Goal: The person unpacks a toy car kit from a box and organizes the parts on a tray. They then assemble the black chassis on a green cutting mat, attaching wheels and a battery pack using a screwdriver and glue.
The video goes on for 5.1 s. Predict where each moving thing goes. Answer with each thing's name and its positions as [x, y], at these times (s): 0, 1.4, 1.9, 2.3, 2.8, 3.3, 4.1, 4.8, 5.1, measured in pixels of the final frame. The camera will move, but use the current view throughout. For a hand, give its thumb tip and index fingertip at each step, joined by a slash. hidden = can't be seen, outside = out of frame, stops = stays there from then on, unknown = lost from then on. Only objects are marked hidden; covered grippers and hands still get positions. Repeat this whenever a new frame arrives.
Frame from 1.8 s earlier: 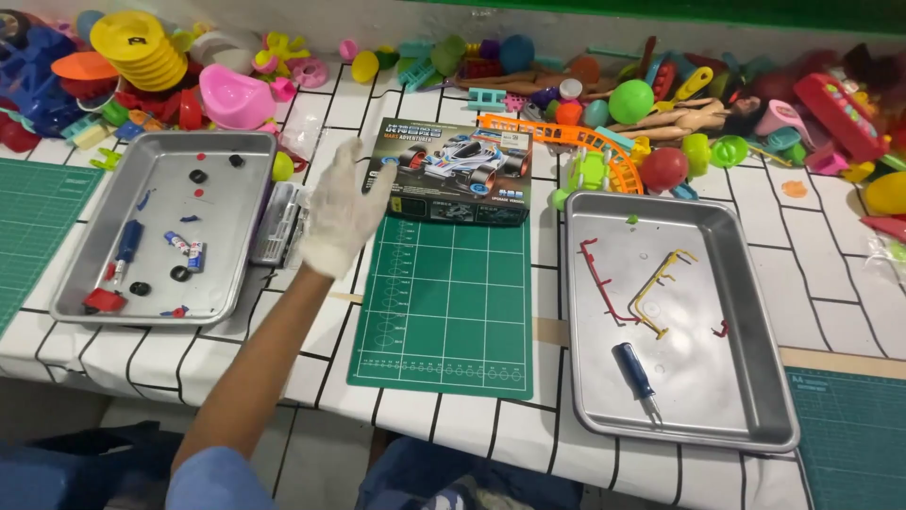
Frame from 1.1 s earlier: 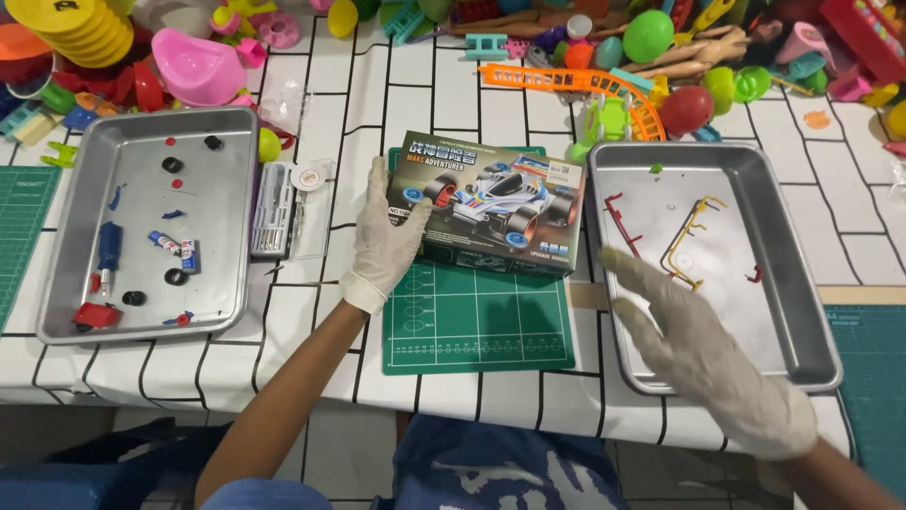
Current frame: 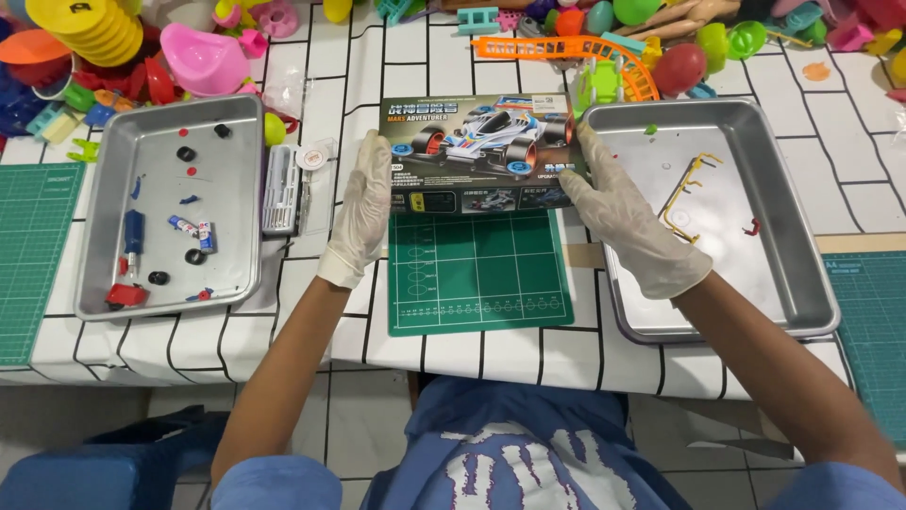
printed toy car box lid: [477, 153] [483, 43] [467, 41] [462, 55] [463, 66] stops
gray cardboard box base: hidden [484, 173] [484, 173] [484, 173] [481, 176] [473, 202] [595, 166] [754, 121] [796, 115]
colorful sticker sheet: hidden [464, 185] [464, 185] [464, 185] [459, 191] [450, 217] [570, 136] [754, 97] [801, 87]
black car chassis: hidden [473, 156] [473, 156] [473, 156] [471, 160] [463, 189] [614, 175] [720, 168] [746, 160]
red car body shell: hidden [503, 159] [503, 159] [503, 159] [502, 164] [486, 204] [618, 214] [685, 177] [693, 170]
left hand: [361, 144]/[373, 129] [397, 84]/[296, 3] [384, 70]/outside [384, 121]/[390, 67] [411, 204]/[386, 154] [375, 240]/[369, 181] [553, 40]/[529, 36] [721, 81]/[723, 42] [744, 83]/[767, 45]
right hand: [560, 166]/[580, 117] [644, 42]/outside [571, 32]/outside [541, 45]/[536, 20] [548, 182]/[533, 140] [516, 217]/[490, 159] [618, 153]/[608, 152] [763, 156]/[768, 145] [796, 144]/[791, 130]

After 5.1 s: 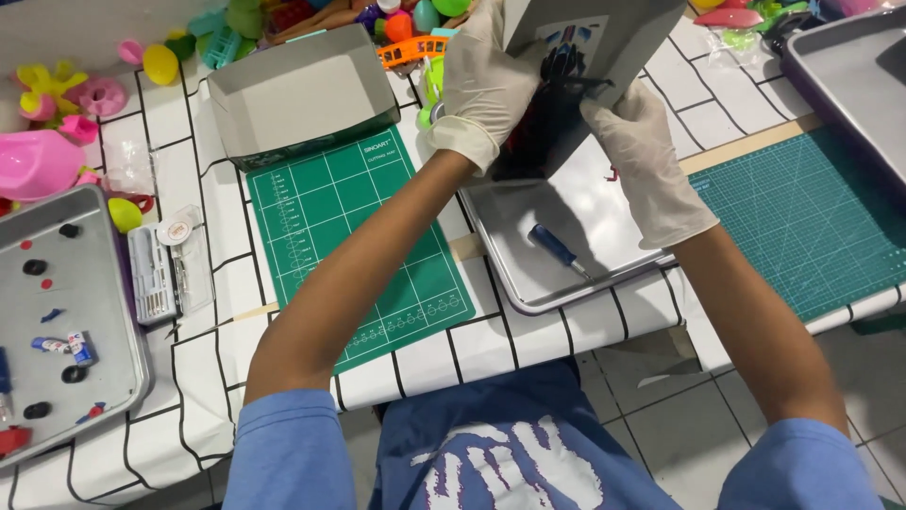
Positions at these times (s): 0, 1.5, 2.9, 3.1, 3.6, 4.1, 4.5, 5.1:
printed toy car box lid: [302, 99] [302, 99] [302, 99] [302, 99] [302, 99] [302, 99] [254, 113] [325, 256]
gray cardboard box base: [573, 71] [616, 90] [628, 67] [632, 57] [582, 103] [419, 44] [371, 48] [379, 194]
colorful sticker sheet: [569, 45] hidden hidden hidden hidden [430, 13] [384, 87] [397, 218]
black car chassis: [555, 120] [562, 159] [545, 248] stops
red car body shell: [518, 142] hidden [544, 163] stops
left hand: [526, 52]/[527, 16] [560, 84]/[553, 68] [568, 62]/[553, 32] [565, 56]/[552, 14] [530, 91]/[523, 74] [388, 27]/[353, 33] [293, 122]/[276, 110] [309, 287]/[315, 272]
right hand: [582, 96]/[579, 84] [638, 114]/[616, 85] [655, 78]/[645, 61] [668, 69]/[652, 55] [618, 87]/[586, 74] [541, 58]/[534, 6] [472, 3]/outside [410, 99]/[398, 105]

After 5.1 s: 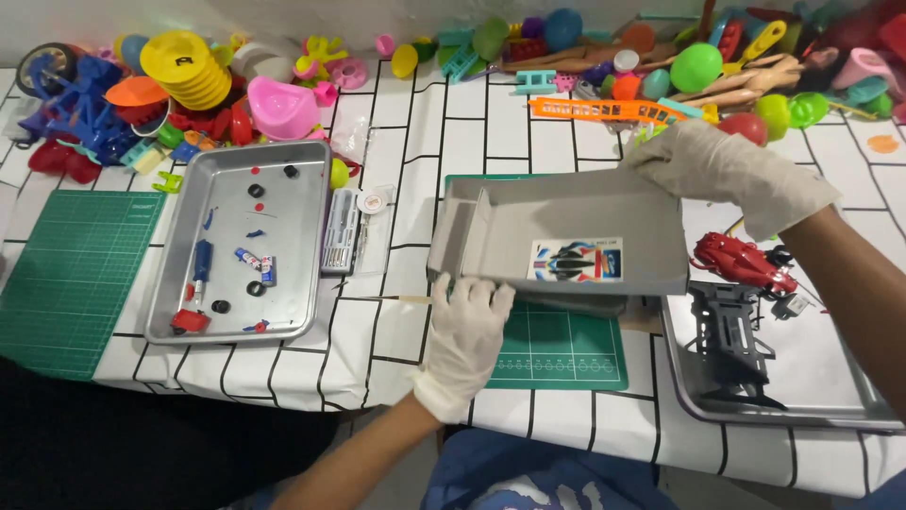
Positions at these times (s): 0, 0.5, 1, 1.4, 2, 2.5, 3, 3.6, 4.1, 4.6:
printed toy car box lid: [488, 269] [515, 311] [516, 302] [507, 302] [516, 306] [507, 187] [503, 167] [512, 176] [517, 171] [517, 171]
gray cardboard box base: [569, 234] [532, 253] [522, 247] [524, 251] [526, 250] [524, 146] [522, 126] stops
colorful sticker sheet: [575, 261] [529, 280] [519, 269] [520, 269] [522, 269] [518, 167] [515, 146] stops
black car chassis: [731, 340] [731, 340] [731, 340] [731, 340] [731, 340] [731, 340] [731, 340] [731, 340] [731, 340] [735, 321]
left hand: [488, 296]/[499, 285] [471, 325]/[431, 257] [455, 318]/[444, 260] [463, 316]/[435, 253] [468, 318]/[427, 256] [466, 321]/[413, 257] [494, 341]/[443, 264] [480, 362]/[455, 287] [498, 422]/[476, 313] [504, 396]/[486, 304]
right hand: [643, 161]/[622, 161] [593, 195]/[577, 185] [572, 189]/[562, 166] [542, 276]/[558, 205] [537, 306]/[525, 261] [542, 189]/[518, 180] [531, 167]/[520, 166] [553, 171]/[530, 174] [635, 196]/[630, 155] [718, 370]/[776, 285]

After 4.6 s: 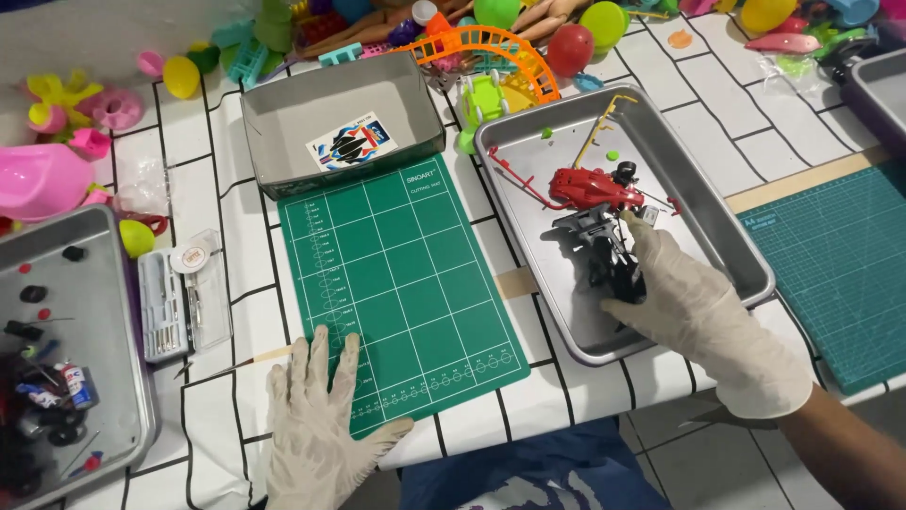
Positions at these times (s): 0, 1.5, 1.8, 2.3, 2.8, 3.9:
black car chassis: [606, 258] [641, 252] [641, 252] [626, 245] [752, 172] [616, 286]
red car body shell: [595, 190] [632, 129] [493, 248] [482, 235] [482, 241] [489, 243]
left hand: [413, 421]/[353, 333] [470, 344]/[457, 271] [507, 252]/[517, 236] [498, 251]/[508, 262] [478, 256]/[500, 251] [482, 260]/[508, 259]
right hand: [607, 311]/[630, 209] [628, 159]/[619, 151] [498, 316]/[509, 263] [632, 263]/[644, 209] [750, 199]/[733, 169] [636, 303]/[626, 250]

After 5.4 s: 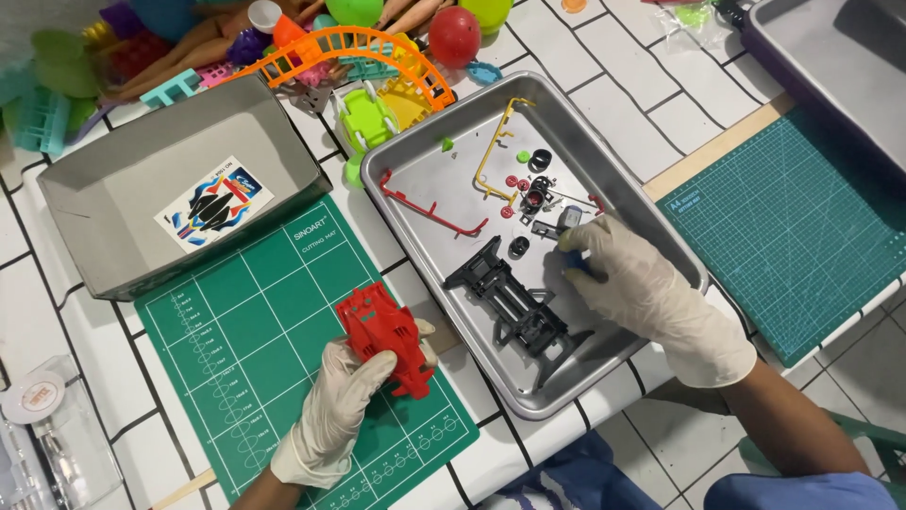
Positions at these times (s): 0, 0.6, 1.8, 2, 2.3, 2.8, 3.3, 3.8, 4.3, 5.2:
black car chassis: [515, 309] [518, 300] [666, 217] [708, 183] [585, 253] [520, 317] stops
red car body shell: [385, 339] [385, 336] [384, 336] [385, 333] [385, 333] [411, 336] [510, 304] [423, 190] [425, 197] [425, 197]
blue-handled screwdriver: [578, 259] [608, 252] stops
small black wheel: [518, 246] [518, 246] [518, 246] [518, 246] [518, 246] [518, 246] [518, 246] [518, 246] [509, 238] [395, 233]
small black wheel: [539, 160] [539, 160] [539, 160] [539, 160] [539, 160] [539, 160] [539, 160] [539, 160] [540, 151] [581, 161]
left hand: [391, 353]/[426, 338] [393, 348]/[424, 331] [389, 346]/[411, 328] [391, 343]/[414, 327] [391, 342]/[419, 329] [432, 361]/[439, 343] [525, 310]/[500, 331] [436, 175]/[397, 157] [519, 253]/[510, 230] [416, 231]/[402, 224]
right hand: [576, 266]/[566, 238] [544, 359]/[522, 277] [687, 260]/[686, 230] [739, 220]/[737, 193] [636, 261]/[628, 237] [563, 253]/[542, 225] [601, 252]/[577, 198] [594, 208]/[575, 178] [544, 162]/[525, 141] [577, 172]/[559, 145]

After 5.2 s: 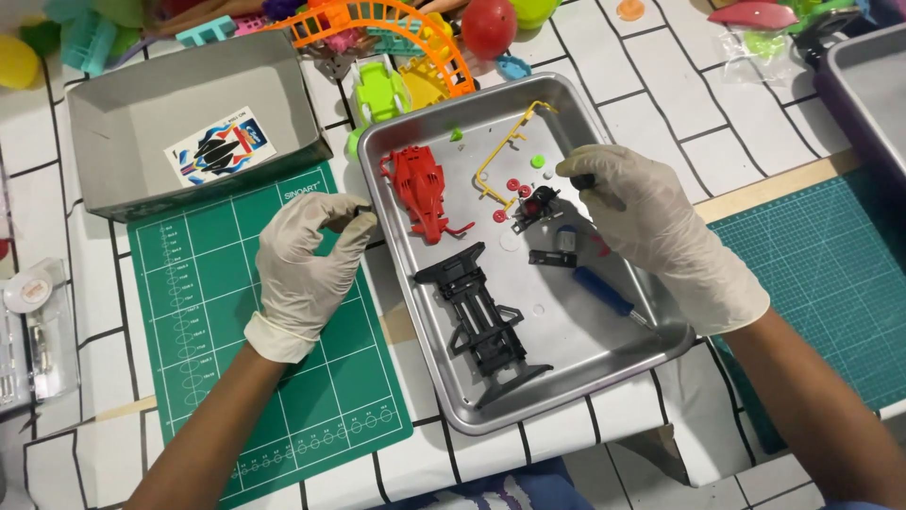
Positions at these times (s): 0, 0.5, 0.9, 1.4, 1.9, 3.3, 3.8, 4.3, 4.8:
small black wheel: [582, 180] [528, 200] [572, 179] [568, 310] [657, 278] [555, 318] stops
small black wheel: [531, 208] [531, 208] [531, 208] [531, 206] [483, 181] hidden [520, 282] [526, 287] [526, 287]
left hand: [384, 218]/[372, 208] [477, 301]/[471, 275] [481, 289]/[470, 255] [526, 212]/[540, 174] [477, 208]/[495, 164] [528, 267]/[521, 278] [506, 288]/[528, 270] [428, 345]/[420, 302] [281, 450]/[282, 401]
right hand: [576, 191]/[562, 159] [563, 211]/[520, 185] [571, 191]/[566, 166] [567, 325]/[553, 291] [632, 307]/[633, 262] [563, 334]/[543, 303] [571, 348]/[540, 295] [559, 344]/[539, 311] [555, 317]/[532, 268]

